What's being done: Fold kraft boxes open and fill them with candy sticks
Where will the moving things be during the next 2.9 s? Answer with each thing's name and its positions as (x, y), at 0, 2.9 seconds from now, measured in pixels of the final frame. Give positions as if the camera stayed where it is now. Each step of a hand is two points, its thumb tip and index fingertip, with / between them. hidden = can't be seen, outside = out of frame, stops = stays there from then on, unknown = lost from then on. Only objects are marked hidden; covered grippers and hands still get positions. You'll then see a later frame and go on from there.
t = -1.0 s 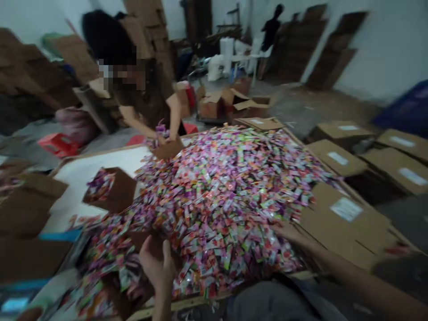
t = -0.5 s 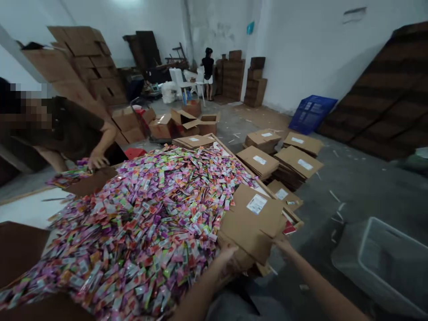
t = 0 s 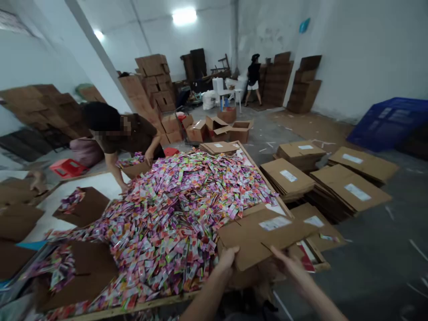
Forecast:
kraft box with white label: (264, 234) (257, 240)
left hand: (241, 247)/(237, 240) (272, 263)/(259, 218)
right hand: (274, 243)/(276, 242) (274, 229)/(281, 222)

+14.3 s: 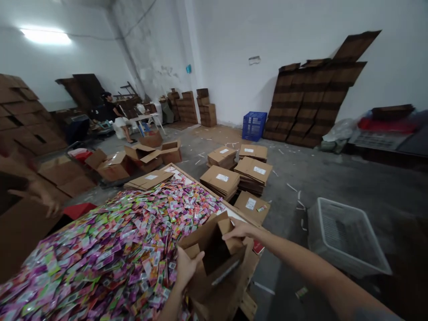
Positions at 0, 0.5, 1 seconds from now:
right hand: (222, 239)/(223, 219) (232, 231)/(234, 234) (235, 231)/(238, 224)

